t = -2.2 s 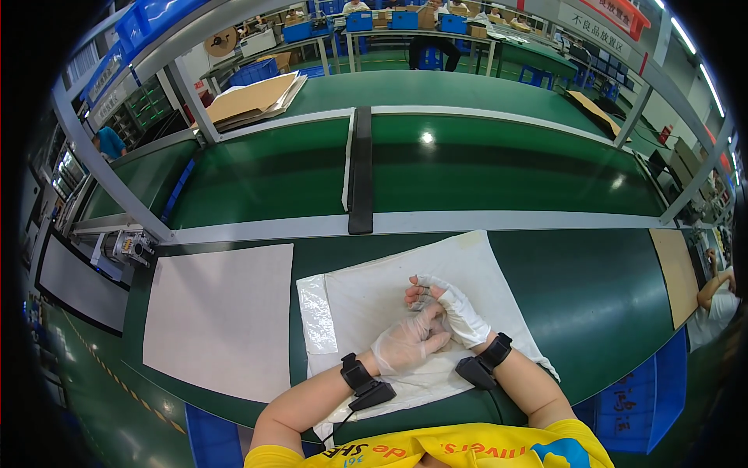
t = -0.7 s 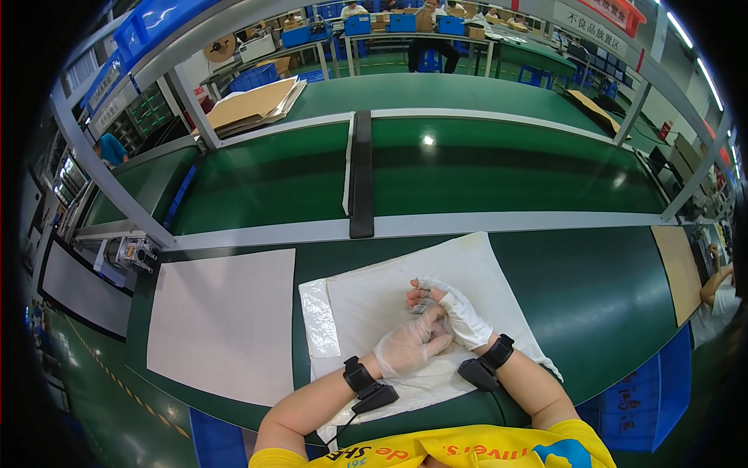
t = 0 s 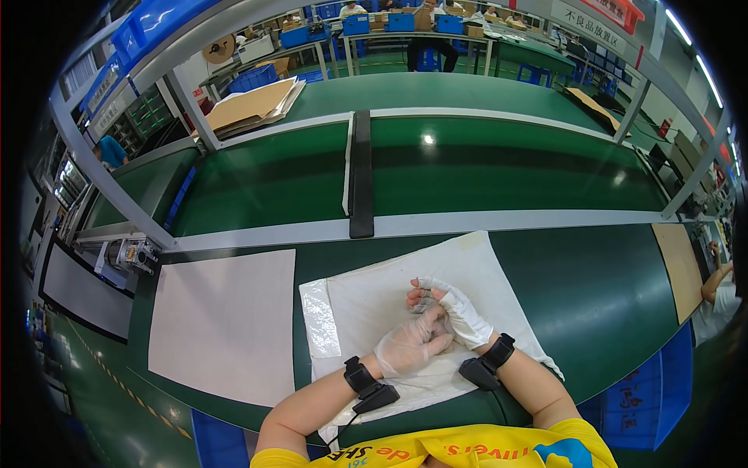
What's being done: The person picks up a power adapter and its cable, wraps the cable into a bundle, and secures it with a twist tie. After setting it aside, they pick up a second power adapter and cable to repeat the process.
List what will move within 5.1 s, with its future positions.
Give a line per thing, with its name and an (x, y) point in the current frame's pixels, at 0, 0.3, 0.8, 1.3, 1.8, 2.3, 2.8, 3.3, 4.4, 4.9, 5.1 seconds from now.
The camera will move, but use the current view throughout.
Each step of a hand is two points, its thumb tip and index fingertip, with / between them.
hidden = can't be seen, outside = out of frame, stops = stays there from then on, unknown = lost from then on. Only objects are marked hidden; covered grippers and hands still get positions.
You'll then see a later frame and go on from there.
left hand: (446, 339)/(451, 315) (448, 342)/(451, 316) (446, 339)/(451, 313) (448, 340)/(451, 315) (447, 341)/(453, 307) (446, 340)/(446, 294) (444, 336)/(439, 282) stops

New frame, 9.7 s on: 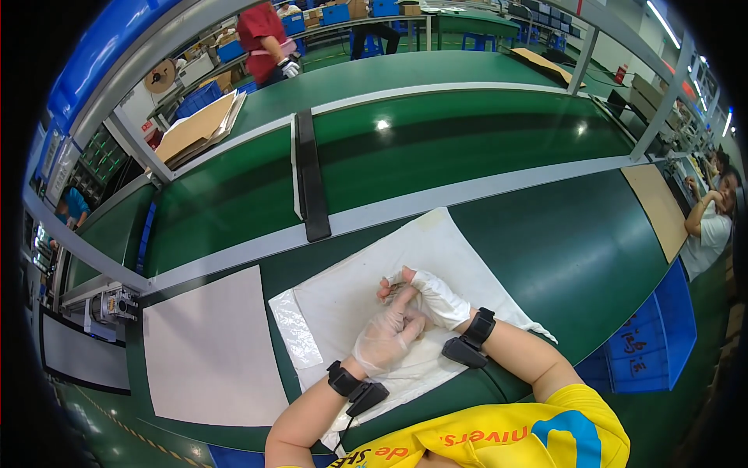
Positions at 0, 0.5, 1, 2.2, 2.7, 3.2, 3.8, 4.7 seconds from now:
left hand: (418, 325)/(414, 278) (417, 321)/(404, 269) (420, 325)/(414, 277) (416, 320)/(400, 269) (416, 322)/(402, 271) stops
right hand: (408, 265)/(382, 282) (408, 266)/(382, 281) (408, 266)/(380, 280) (406, 268)/(383, 279) (406, 271)/(384, 280) (409, 269)/(390, 283) (410, 272)/(396, 287) (411, 267)/(401, 285)

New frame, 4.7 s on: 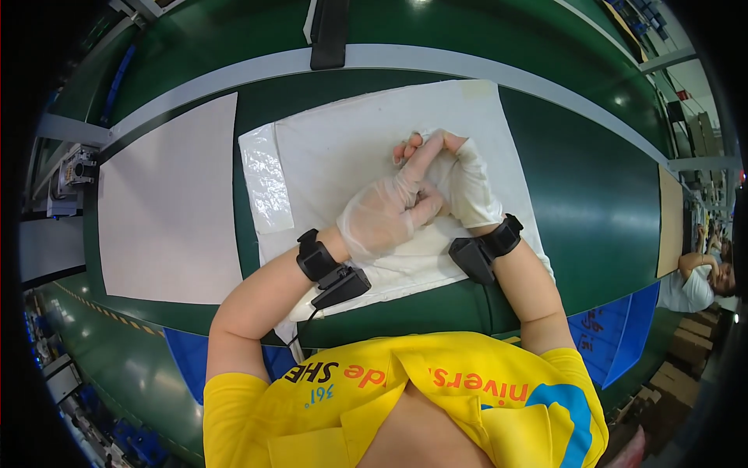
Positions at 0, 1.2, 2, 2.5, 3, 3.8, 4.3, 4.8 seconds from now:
left hand: (432, 206)/(438, 138) (433, 202)/(417, 126) (401, 163)/(376, 117) (405, 163)/(385, 120) (407, 158)/(397, 132) (389, 147)/(387, 146) (379, 140)/(382, 139) (391, 147)/(396, 148)
right hand: (447, 132)/(425, 150) (483, 125)/(410, 124) (484, 117)/(434, 98) (438, 134)/(427, 101) (450, 139)/(401, 114) (435, 157)/(395, 115) (430, 132)/(413, 108) (422, 149)/(408, 127)

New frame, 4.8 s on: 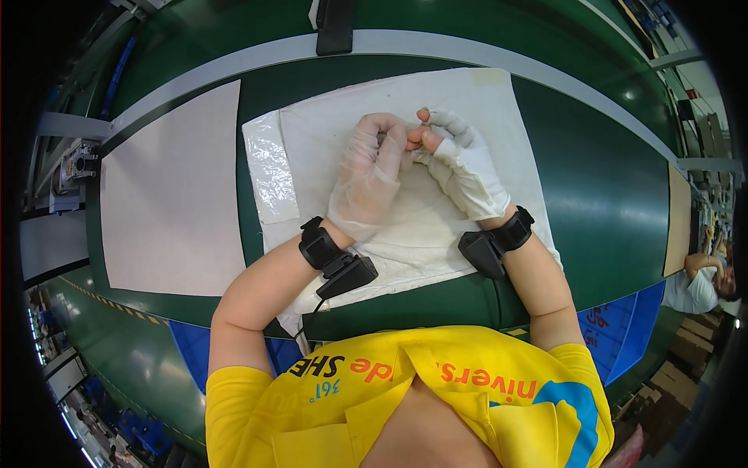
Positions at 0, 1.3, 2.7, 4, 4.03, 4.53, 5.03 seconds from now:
left hand: (399, 132)/(404, 133) (413, 132)/(429, 114) (419, 134)/(424, 117) stops
right hand: (432, 134)/(417, 112) (439, 116)/(421, 101) (446, 116)/(426, 100) stops

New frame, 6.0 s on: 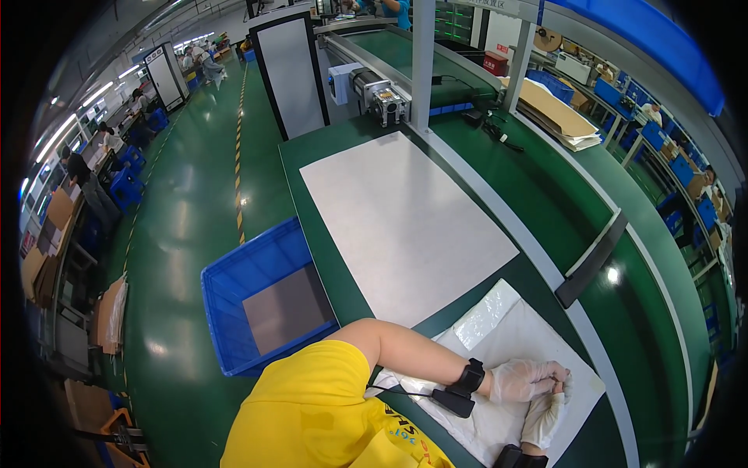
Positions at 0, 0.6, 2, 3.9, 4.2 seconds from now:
left hand: (552, 385)/(560, 380) (552, 385)/(557, 383) (552, 384)/(563, 376) (492, 227)/(488, 207) (463, 212)/(460, 204)

